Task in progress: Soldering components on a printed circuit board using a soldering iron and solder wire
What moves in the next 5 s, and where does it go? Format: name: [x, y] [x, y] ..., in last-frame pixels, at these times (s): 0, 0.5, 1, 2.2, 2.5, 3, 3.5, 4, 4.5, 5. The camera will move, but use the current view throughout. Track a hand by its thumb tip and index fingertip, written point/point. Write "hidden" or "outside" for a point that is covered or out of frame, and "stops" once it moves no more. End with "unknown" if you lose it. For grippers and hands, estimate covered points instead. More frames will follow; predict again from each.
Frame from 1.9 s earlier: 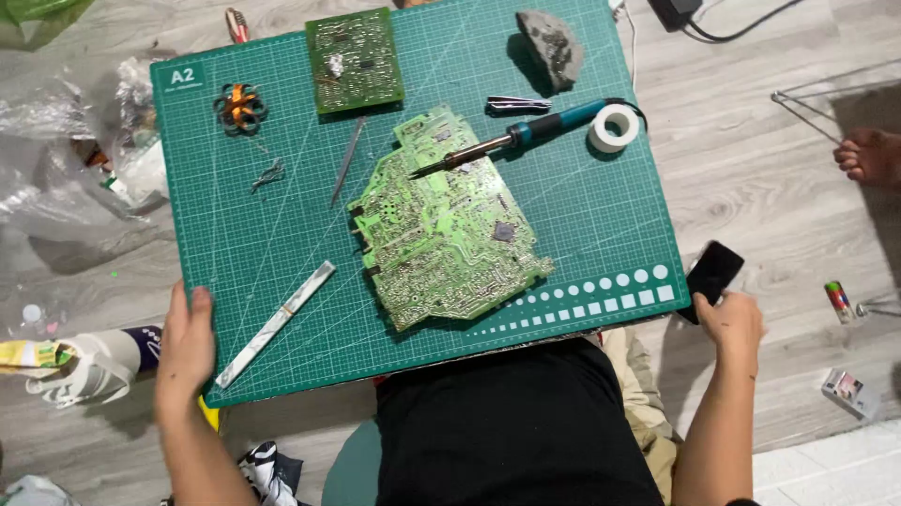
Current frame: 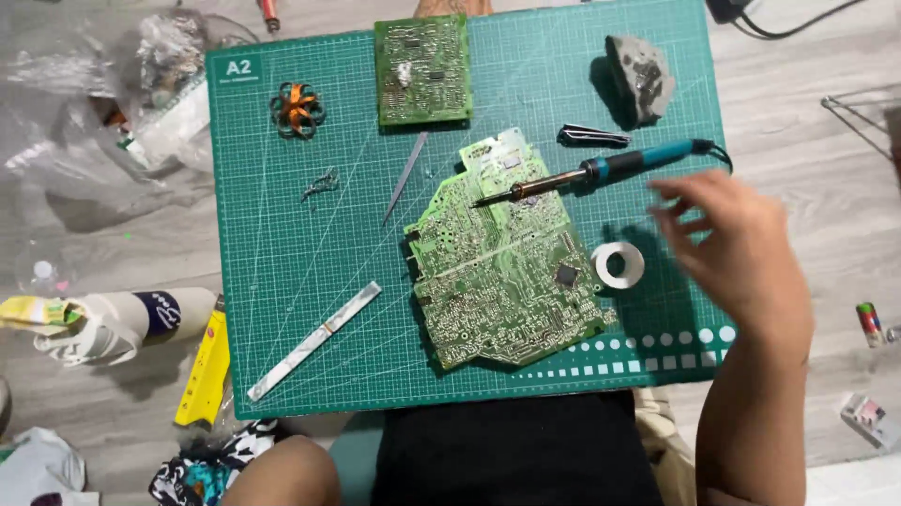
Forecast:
teal soldering iron: [597, 170] [612, 171] [694, 131] [725, 132] [712, 145] [666, 181] [654, 197] [654, 173] [634, 150] [626, 154]
long flat silver strip: [315, 342] [315, 342] [315, 342] [220, 317] hidden hidden hidden hidden hidden hidden
metal tweezers: [405, 176] [405, 176] [405, 176] [405, 176] [405, 176] [405, 176] [418, 176] [400, 155] [399, 155] [410, 179]
right hand: [658, 216]/[648, 183] [653, 177]/[642, 161] [737, 116]/[812, 102] [758, 118]/[721, 113] [735, 130]/[705, 132] [677, 160]/[654, 174] [663, 178]/[643, 193] [681, 152]/[640, 172] [617, 149]/[611, 153] [607, 150]/[600, 162]

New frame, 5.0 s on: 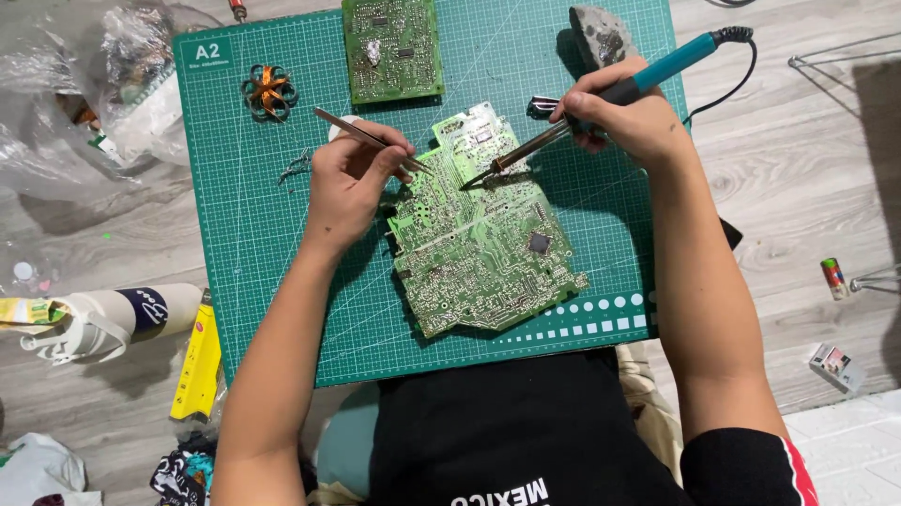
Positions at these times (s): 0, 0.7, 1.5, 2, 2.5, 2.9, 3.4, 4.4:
metal tweezers: [373, 141] [372, 156] [372, 153] [389, 160] [379, 151] [393, 165] [397, 151] [421, 164]
left hand: [407, 151]/[408, 145] [407, 176]/[404, 161] [401, 164]/[395, 154] [416, 167]/[415, 163] [414, 155]/[412, 147] [428, 175]/[425, 161] [405, 150]/[391, 142] [427, 173]/[425, 162]
right hand: [564, 103]/[558, 116] [584, 93]/[573, 111] stops

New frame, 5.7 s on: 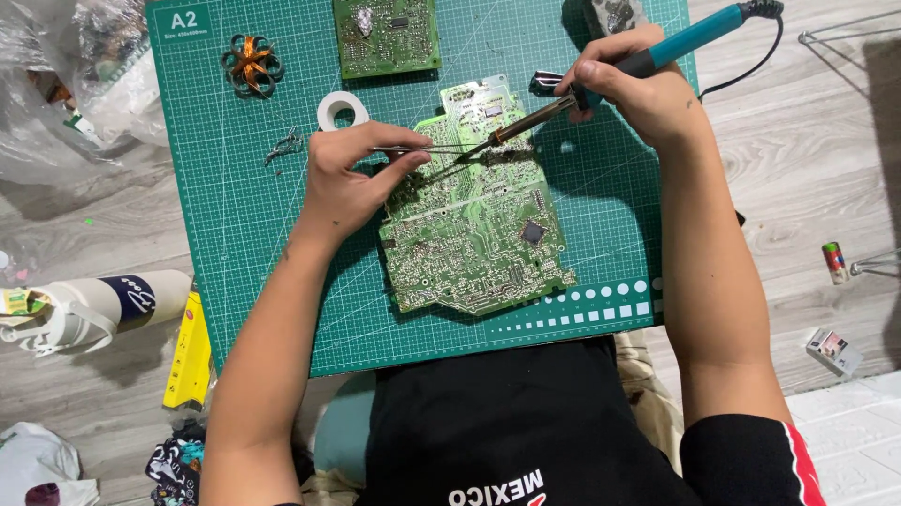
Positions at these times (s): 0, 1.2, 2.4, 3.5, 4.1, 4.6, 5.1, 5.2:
metal tweezers: [420, 149] [424, 149] [417, 146] [387, 134] [374, 136] [358, 104] [380, 126] [380, 126]
left hand: [429, 156]/[427, 144] [428, 157]/[429, 144] [419, 154]/[422, 142] [403, 128]/[402, 121] [384, 136]/[383, 124] [359, 99]/[358, 79] [380, 120]/[377, 110] [378, 117]/[373, 107]

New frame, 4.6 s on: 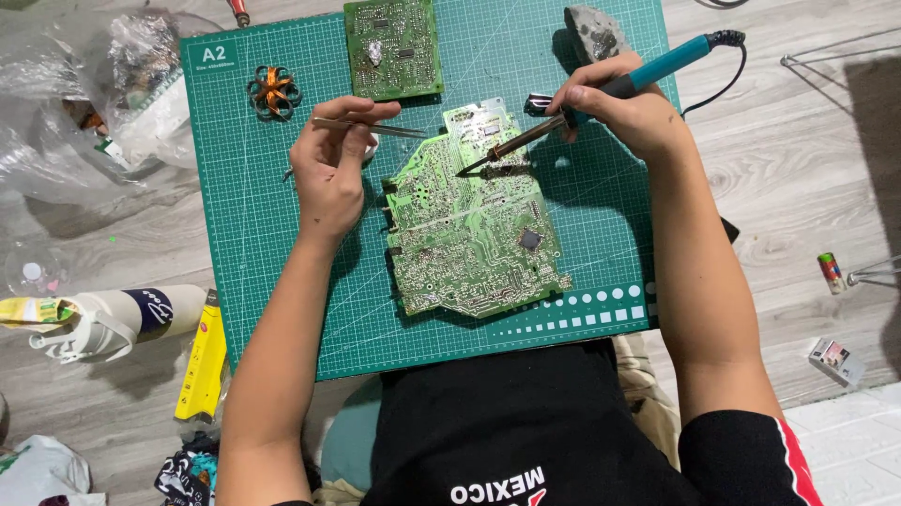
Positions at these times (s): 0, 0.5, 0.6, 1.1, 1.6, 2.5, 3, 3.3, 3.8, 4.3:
teal soldering iron: [581, 110] [578, 108] [579, 110] [592, 102] [595, 92] [588, 90] [581, 98] [580, 99] [577, 99] [581, 91]
metal tweezers: [370, 126] [390, 146] [390, 146] [389, 140] [372, 120] [377, 124] [387, 131] [388, 130] [384, 128] [377, 123]
left hand: [371, 122]/[371, 104] [390, 141]/[387, 132] [388, 138]/[383, 129] [398, 143]/[393, 133] [357, 129]/[350, 116] [366, 131]/[364, 119] [378, 140]/[372, 125] [379, 141]/[373, 126] [372, 137]/[367, 125] [364, 132]/[361, 122]
right hand: [563, 101]/[551, 107] [570, 98]/[550, 103] [573, 97]/[551, 103] [584, 94]/[558, 96] [599, 79]/[569, 82] [596, 76]/[561, 85] [583, 81]/[550, 93] [583, 84]/[550, 95] [580, 87]/[548, 94] [579, 80]/[548, 84]

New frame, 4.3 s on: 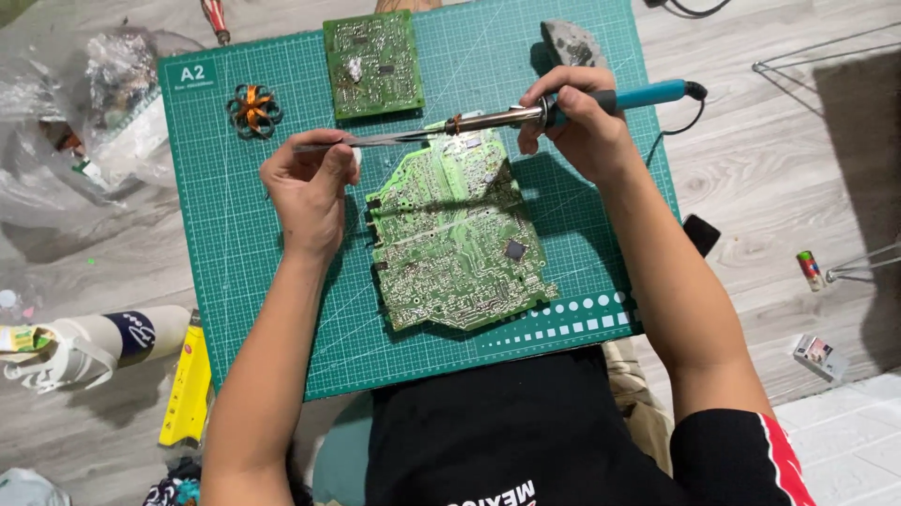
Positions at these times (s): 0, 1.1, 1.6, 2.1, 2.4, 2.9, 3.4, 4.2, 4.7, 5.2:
teal soldering iron: [560, 110] [547, 124] [553, 121] [545, 127] [539, 131] [530, 138] [538, 132] [544, 132] [545, 129] [550, 123]
metal tweezers: [359, 142] [396, 164] [379, 151] [384, 153] [380, 153] [380, 145] [384, 155] [392, 178] [392, 173] [406, 188]
left hand: [346, 152]/[343, 141] [398, 167]/[388, 160] [380, 156]/[369, 150] [388, 158]/[376, 147] [387, 160]/[374, 146] [384, 151]/[366, 134] [387, 156]/[365, 119] [390, 181]/[377, 173] [398, 185]/[382, 152] [392, 172]/[386, 162]
right hand: [558, 99]/[528, 103] [542, 118]/[515, 117] [552, 116]/[523, 112] [541, 123]/[516, 117] [536, 129]/[511, 122] [523, 140]/[501, 126] [532, 131]/[507, 121] [544, 122]/[516, 127] [540, 119]/[513, 123] [548, 112]/[521, 116]

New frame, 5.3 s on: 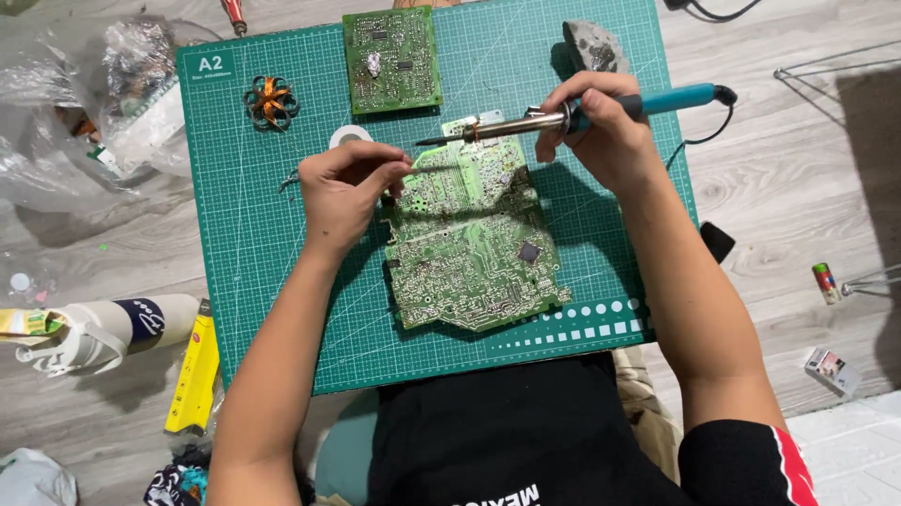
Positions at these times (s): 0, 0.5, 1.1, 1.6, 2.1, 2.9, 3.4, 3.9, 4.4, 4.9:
teal soldering iron: [580, 115] [590, 87] [564, 118] [559, 126] [554, 129] [533, 138] [513, 161] [507, 171] [515, 166] [541, 140]
metal tweezers: [415, 171] [406, 107] [414, 109] [417, 131] [414, 142] [387, 119] [373, 119] [377, 108] [382, 105] [390, 116]
left hand: [405, 164]/[403, 155] [387, 147]/[380, 120] [395, 149]/[392, 126] [406, 161]/[402, 138] [407, 163]/[402, 139] [385, 143]/[376, 125] [372, 135]/[365, 118] [375, 141]/[366, 111] [384, 146]/[373, 107] [395, 157]/[387, 116]
right hand: [584, 100]/[550, 108] [604, 74]/[566, 67] [564, 109]/[534, 108] [552, 120]/[523, 114] [549, 122]/[521, 120] [522, 145]/[505, 123] [497, 170]/[487, 146] [493, 177]/[480, 155] [499, 173]/[485, 151] [534, 143]/[505, 128]

